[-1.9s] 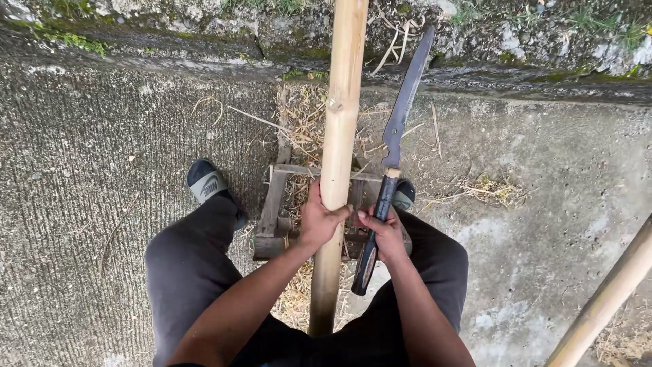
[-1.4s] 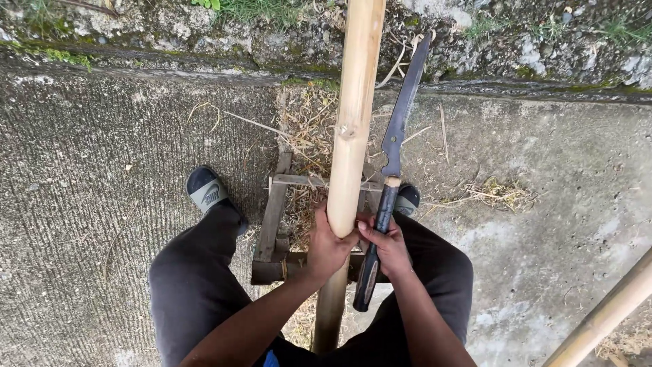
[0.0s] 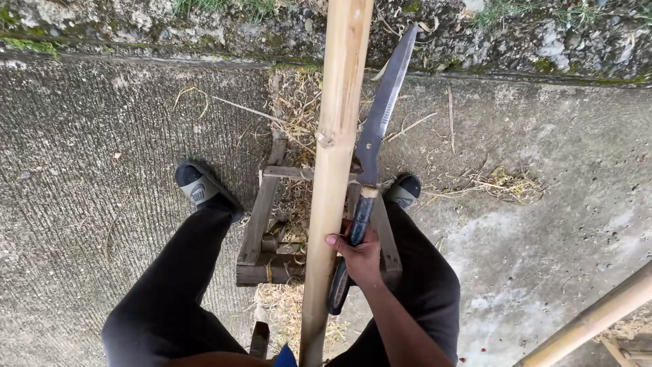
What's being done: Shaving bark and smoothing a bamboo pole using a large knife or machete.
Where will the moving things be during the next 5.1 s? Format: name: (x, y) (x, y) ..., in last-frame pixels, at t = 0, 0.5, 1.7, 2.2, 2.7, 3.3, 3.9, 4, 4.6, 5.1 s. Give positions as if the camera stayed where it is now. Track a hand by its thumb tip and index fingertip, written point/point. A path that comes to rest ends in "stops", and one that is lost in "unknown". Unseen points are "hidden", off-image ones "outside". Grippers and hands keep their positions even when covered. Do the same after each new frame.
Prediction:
large knife with black handle: (369, 175) (362, 174) (359, 153) (352, 124) (360, 100) (370, 110) (351, 142) (352, 145) (369, 147) (378, 150)
pale shaved bamboo pole: (334, 158) (326, 164) (314, 168) (316, 146) (315, 115) (315, 149) (304, 161) (303, 168) (317, 178) (322, 172)
right hand: (329, 238)/(335, 229) (328, 238)/(333, 230) (325, 221)/(341, 204) (320, 197)/(331, 187) (322, 188)/(335, 175) (321, 197)/(341, 181) (308, 213)/(333, 199) (309, 214)/(332, 201) (322, 206)/(340, 196) (330, 205)/(346, 195)

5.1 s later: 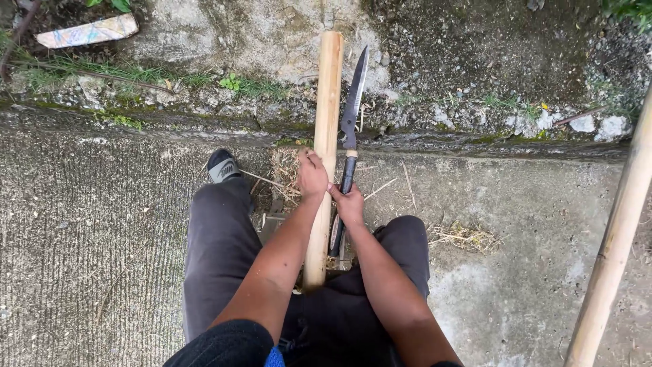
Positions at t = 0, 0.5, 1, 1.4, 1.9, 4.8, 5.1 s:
large knife with black handle: (350, 148) (360, 149) (362, 151) (373, 139) (360, 129) hidden hidden
pale shaved bamboo pole: (324, 160) (345, 163) (340, 169) (334, 176) (339, 154) stops
left hand: (313, 152)/(312, 153) (323, 158)/(323, 162) (323, 158)/(322, 164) (327, 139)/(322, 142) (356, 151)/(353, 152) unknown
right hand: (328, 185)/(336, 188) (342, 191)/(352, 194) (337, 190)/(351, 196) (348, 187)/(352, 186) (332, 183)/(340, 162) unknown

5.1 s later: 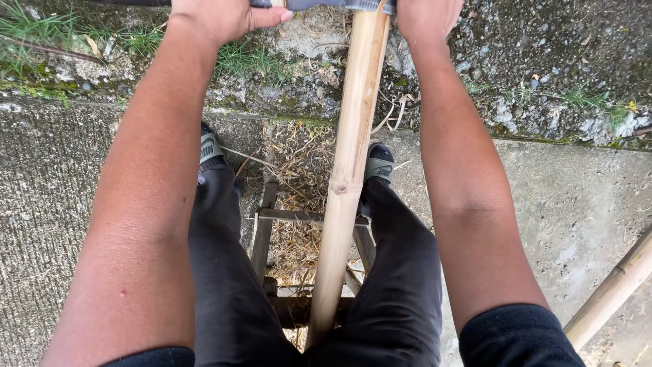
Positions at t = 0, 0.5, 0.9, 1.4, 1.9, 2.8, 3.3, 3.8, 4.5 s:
large knife with black handle: hidden (249, 109) (241, 188) (240, 221) (242, 223) hidden hidden (260, 31) (244, 224)

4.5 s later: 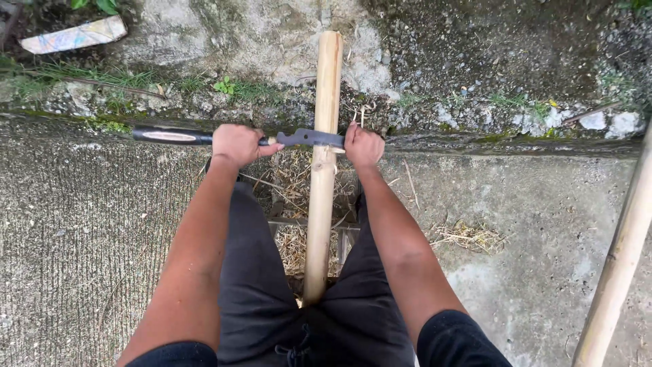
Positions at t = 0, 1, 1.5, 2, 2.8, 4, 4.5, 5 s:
large knife with black handle: (261, 141) (274, 116) (278, 57) outside (263, 143) hidden hidden (280, 34)
left hand: (283, 150)/(255, 147) (294, 123)/(265, 124) unknown
right hand: (353, 122)/(353, 143) (363, 94)/(365, 115) unknown

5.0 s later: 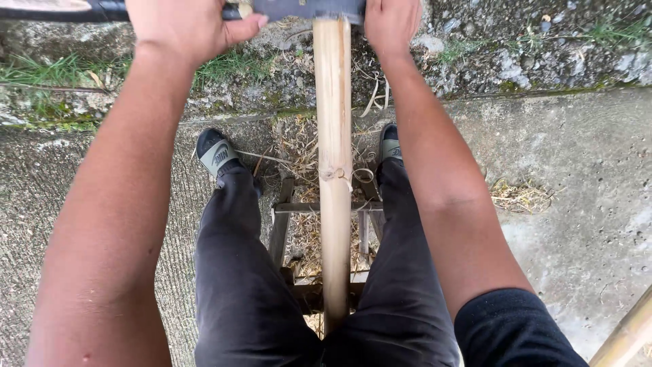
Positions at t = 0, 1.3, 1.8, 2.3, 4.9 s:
large knife with black handle: (229, 10) (236, 120) (235, 84) (234, 46) (225, 63)
left hand: (261, 22)/(216, 14) (269, 141)/(218, 142) unknown
right hand: outside/(384, 2) (370, 82)/(372, 110) unknown

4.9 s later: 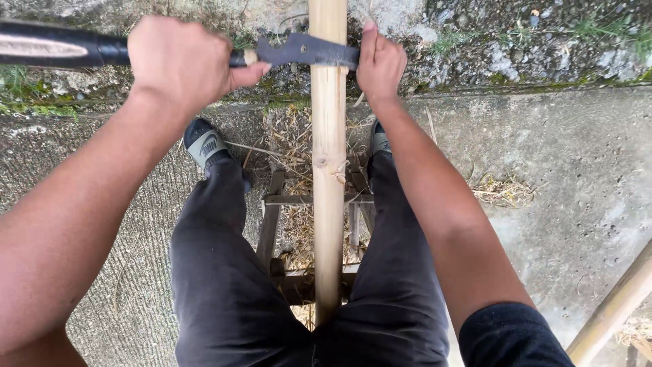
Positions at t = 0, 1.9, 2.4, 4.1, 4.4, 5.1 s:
large knife with black handle: (232, 58) (331, 34) (248, 89) (256, 14) (241, 140) (239, 13)
left hand: (259, 74)/(199, 75) (254, 58)/(207, 53) (267, 92)/(207, 95) unknown

